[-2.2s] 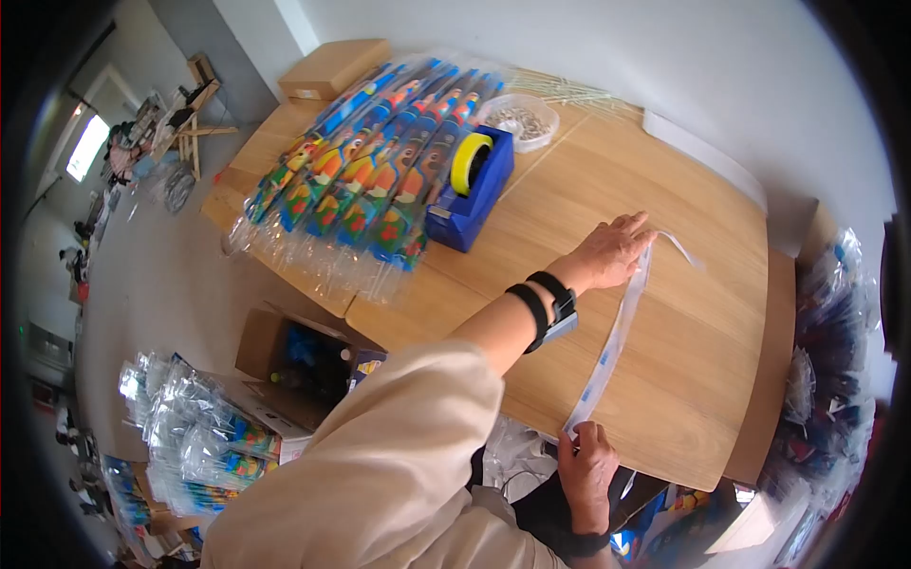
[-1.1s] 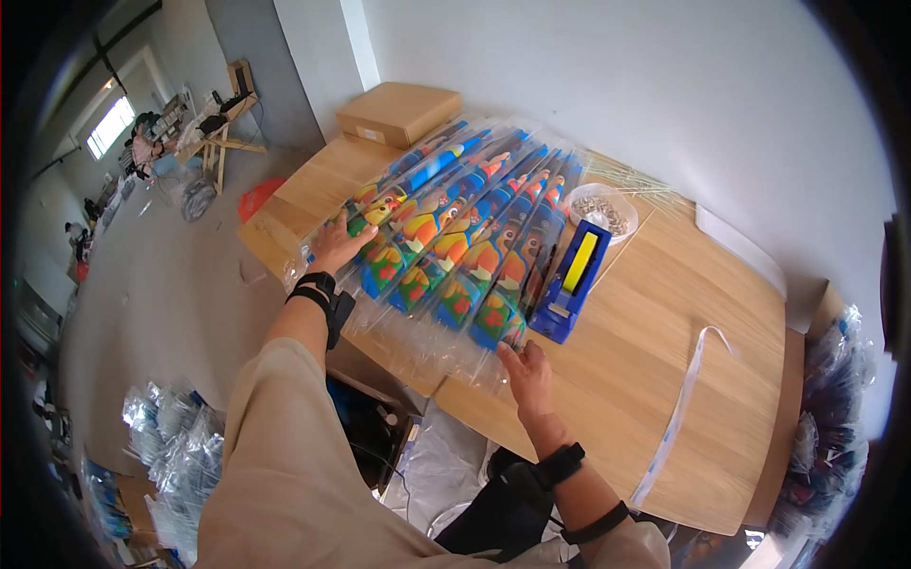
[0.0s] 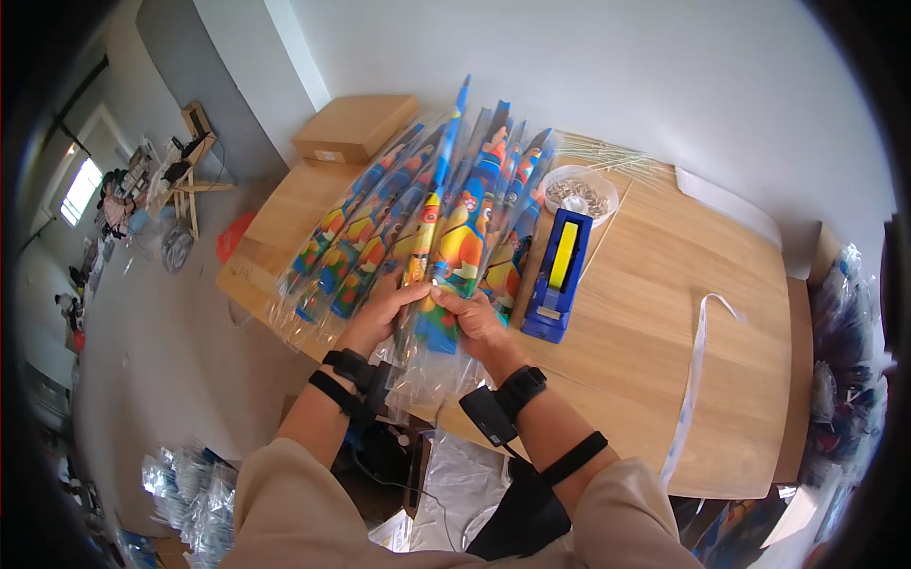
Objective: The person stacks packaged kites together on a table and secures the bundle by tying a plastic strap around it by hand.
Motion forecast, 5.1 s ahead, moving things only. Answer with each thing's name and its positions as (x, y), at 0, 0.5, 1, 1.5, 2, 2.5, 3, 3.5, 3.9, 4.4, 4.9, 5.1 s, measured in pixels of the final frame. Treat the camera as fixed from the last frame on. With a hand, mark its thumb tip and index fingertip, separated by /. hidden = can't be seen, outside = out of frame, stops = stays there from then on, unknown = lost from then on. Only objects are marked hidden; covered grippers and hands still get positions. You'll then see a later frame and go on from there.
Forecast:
large bundle of packaged kites: (464, 228) (502, 200) (704, 417) (698, 403) (700, 386) (693, 402) (707, 414) (717, 419) (720, 422) (710, 415) (717, 421) (704, 443)
left hand: (427, 284)/(430, 264) (456, 349)/(448, 259) (635, 444)/(676, 398) (640, 422)/(676, 354) (659, 419)/(703, 355) (667, 462)/(698, 418) (668, 470)/(672, 466) (680, 454)/(699, 432) (671, 453)/(680, 452) (686, 450)/(707, 415) (699, 441)/(694, 439) (675, 465)/(667, 462)
right hand: (433, 289)/(432, 286) (455, 359)/(462, 319) (606, 453)/(620, 437) (616, 441)/(610, 432) (692, 456)/(685, 449) (692, 473)/(676, 473) (692, 502)/(707, 485) (697, 485)/(698, 481) (701, 489)/(708, 478) (697, 490)/(703, 481) (696, 493)/(704, 482) (692, 499)/(698, 492)

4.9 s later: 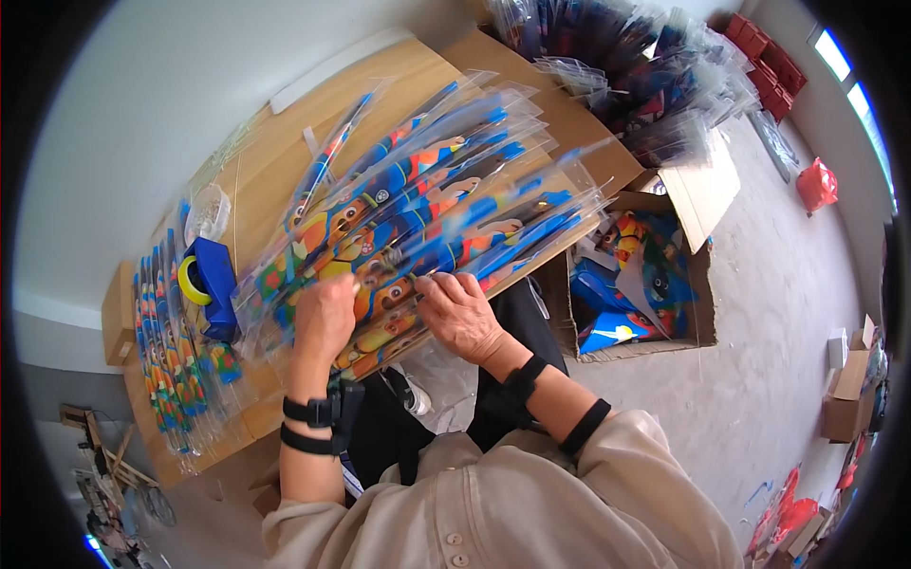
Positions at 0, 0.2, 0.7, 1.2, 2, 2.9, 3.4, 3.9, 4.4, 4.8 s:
large bundle of packaged kites: (413, 235) (427, 261) (431, 263) (440, 259) (441, 267) (444, 266) (443, 264) (444, 258) stops
left hand: (355, 288)/(346, 293) (373, 321)/(365, 325) (384, 301)/(372, 280) (353, 298)/(358, 293) (371, 266)/(359, 210) (344, 241)/(342, 240) (362, 251)/(350, 229) (344, 262)/(348, 262) (363, 275)/(366, 265) (335, 215)/(333, 199)
right hand: (431, 319)/(426, 304) (433, 328)/(429, 317) (425, 313)/(426, 308) (413, 291)/(398, 266) (411, 292)/(411, 283) (409, 287)/(406, 279) (409, 294)/(404, 283) (406, 293)/(401, 280) (410, 293)/(390, 271) (406, 288)/(400, 279)

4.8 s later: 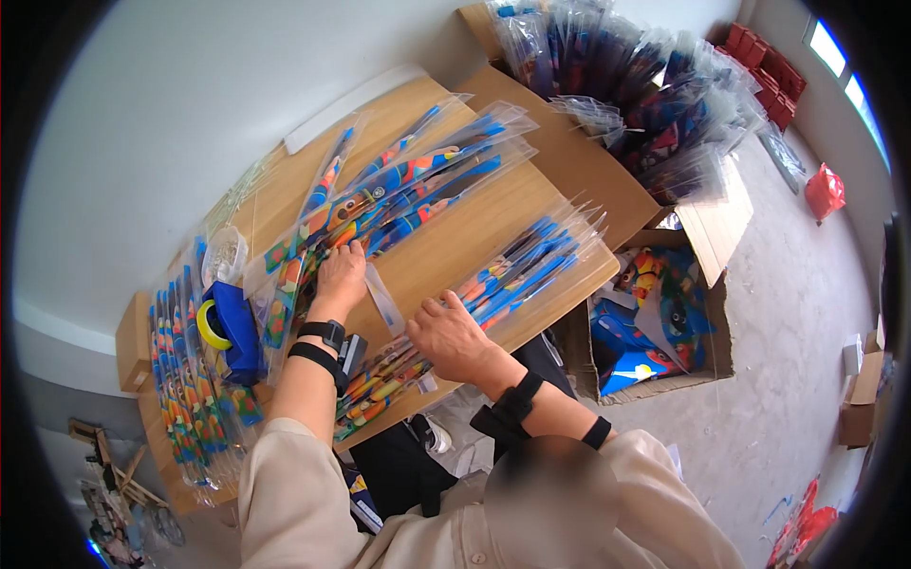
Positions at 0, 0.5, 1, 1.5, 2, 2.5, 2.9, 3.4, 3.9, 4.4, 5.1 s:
large bundle of packaged kites: (463, 313) (463, 306) (450, 310) (450, 309) (434, 309) (432, 313) (436, 305) (442, 303) (440, 306) (431, 302) (430, 302)
pair of packaged kites: hidden hidden hidden hidden hidden hidden hidden hidden (371, 198) (363, 193) (307, 117)
left hand: (356, 266)/(353, 248) (360, 324)/(376, 319) (361, 234)/(351, 207) (365, 265)/(364, 269) (310, 236)/(289, 221) (329, 282)/(324, 269) (350, 302)/(350, 291) (337, 231)/(332, 235) (345, 336)/(342, 334) (362, 243)/(342, 198) (306, 134)/(303, 132)
right hand: (431, 344)/(424, 335) (429, 342)/(421, 327) (428, 336)/(423, 328) (421, 333)/(407, 317) (430, 335)/(417, 323) (421, 333)/(402, 314) (420, 330)/(408, 313) (425, 331)/(414, 318) (418, 333)/(406, 317) stops

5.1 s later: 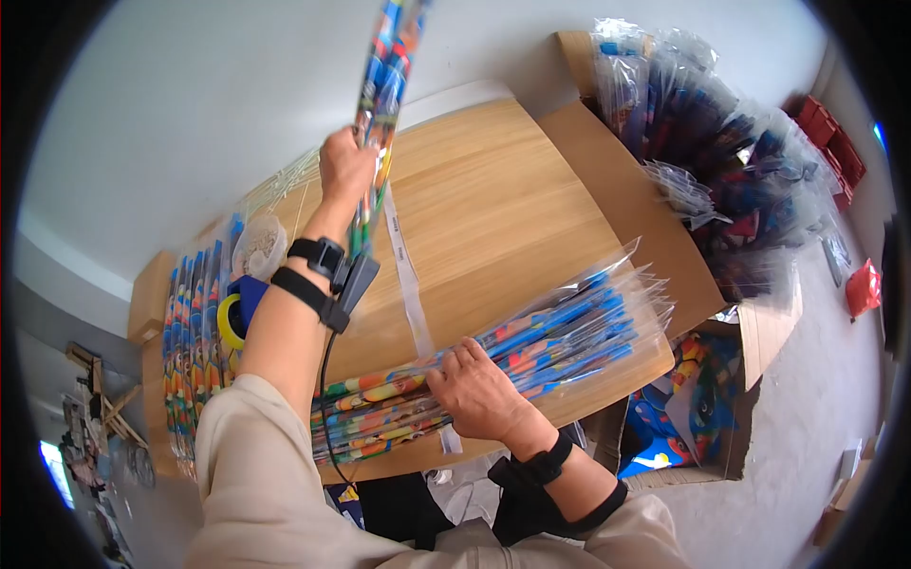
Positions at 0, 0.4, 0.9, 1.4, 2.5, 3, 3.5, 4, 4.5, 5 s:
large bundle of packaged kites: (477, 370) (482, 367) (436, 396) (401, 394) (413, 399) (472, 376) (456, 391) (405, 397) stops
pair of packaged kites: (377, 121) (398, 167) (428, 209) (433, 199) stops
bunch of three packaged kites: hidden hidden (210, 357) (227, 346) (164, 272) (392, 181) (417, 135) stops
small bunch of packaged kites: hidden hidden hidden hidden hidden hidden (167, 390) (169, 377) (180, 359) (143, 335)
left hand: (373, 144)/(371, 141) (406, 150)/(393, 149) (384, 218)/(392, 217) (243, 383)/(204, 371) (147, 330)/(143, 317) (408, 190)/(396, 200) (364, 209)/(374, 210) (205, 395)/(169, 381) (206, 399)/(172, 379) (159, 373)/(156, 370)
right hand: (456, 395)/(448, 380) (453, 394)/(443, 379) (440, 419)/(427, 387) (445, 419)/(428, 385) (444, 421)/(427, 389) (450, 405)/(426, 377) (447, 414)/(436, 388) (444, 422)/(427, 387) (449, 422)/(429, 386) (437, 426)/(424, 390)

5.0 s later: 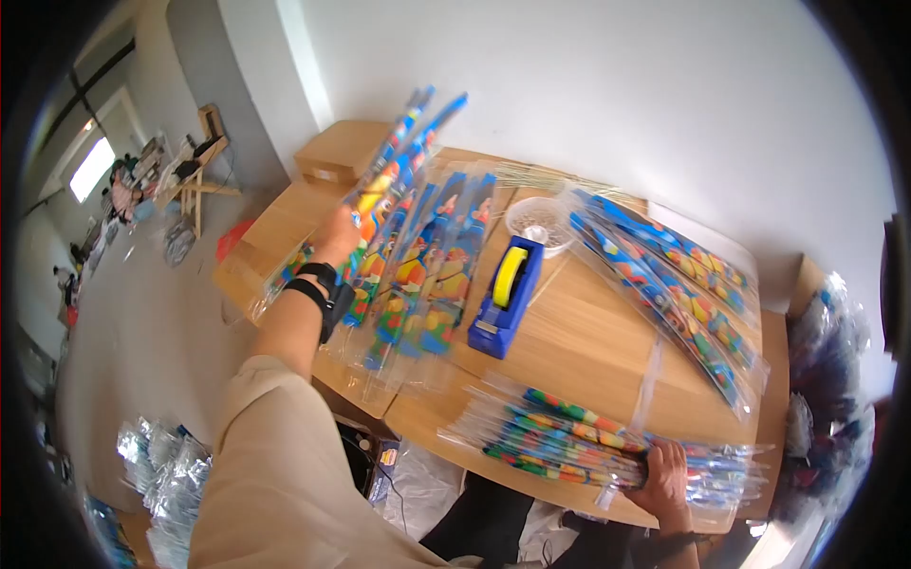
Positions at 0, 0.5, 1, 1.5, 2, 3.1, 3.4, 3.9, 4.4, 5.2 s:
large bundle of packaged kites: (619, 452) (645, 465) (682, 471) (669, 466) (678, 459) (679, 464) (683, 463) (678, 459) (677, 468) (681, 459)
small bunch of packaged kites: (382, 185) (644, 179) (688, 296) (685, 292) (695, 296) (677, 280) stops
packaged kite: hidden hidden hidden (708, 298) (736, 304) (677, 429) (682, 440) (690, 445) hidden hidden
packaged kite: hidden hidden hidden hidden hidden hidden (723, 342) (718, 330) (682, 424) (715, 442)
left hand: (351, 227)/(348, 221) (669, 217)/(657, 195) (742, 331)/(702, 339) (682, 307)/(692, 282) (727, 290)/(723, 288) (653, 425)/(656, 422) (642, 437)/(647, 433) (688, 317)/(696, 307) (625, 397)/(619, 395) (685, 322)/(703, 311)
right hand: (620, 483)/(648, 455) (635, 476)/(655, 462) (647, 479)/(651, 464) (650, 471)/(657, 460) (651, 472)/(660, 464) (646, 476)/(654, 467) (652, 478)/(661, 461) stops

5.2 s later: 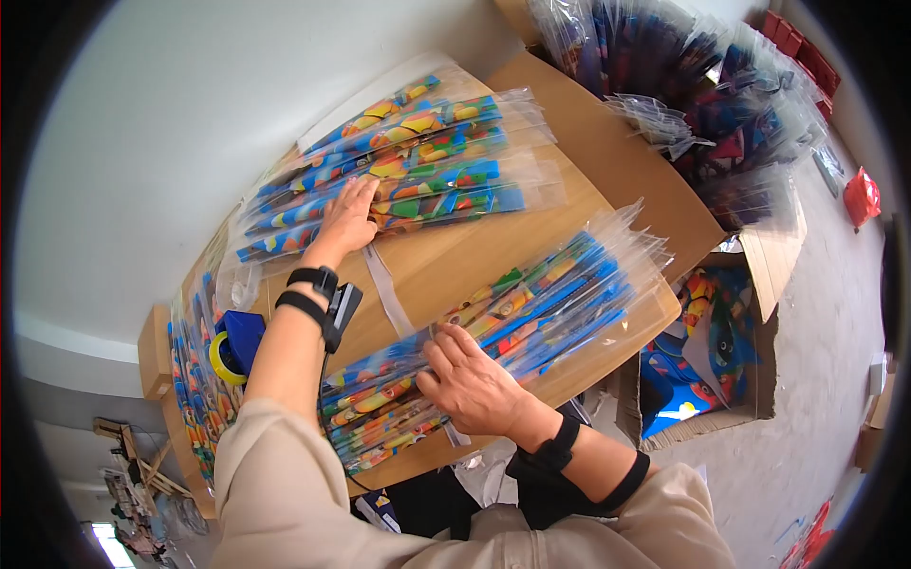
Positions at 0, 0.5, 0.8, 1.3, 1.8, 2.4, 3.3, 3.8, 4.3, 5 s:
large bundle of packaged kites: (473, 349) (467, 354) (466, 346) (471, 355) (474, 352) (445, 369) (412, 377) (415, 376) (448, 358) (483, 331)
packaged kite: (391, 189) (385, 189) (397, 168) (432, 237) (451, 283) (428, 294) (397, 346) hidden hidden hidden
packaged kite: hidden hidden (393, 225) (393, 225) (393, 225) (393, 225) (393, 225) (393, 225) (395, 225) (446, 274)
left hand: (369, 209)/(375, 178) (342, 215)/(349, 179) (363, 191)/(359, 186) (390, 265)/(366, 272) (417, 322)/(396, 268) (425, 316)/(400, 273) (286, 326)/(266, 293) (247, 366)/(217, 317) (296, 273)/(300, 225) (388, 327)/(393, 319)

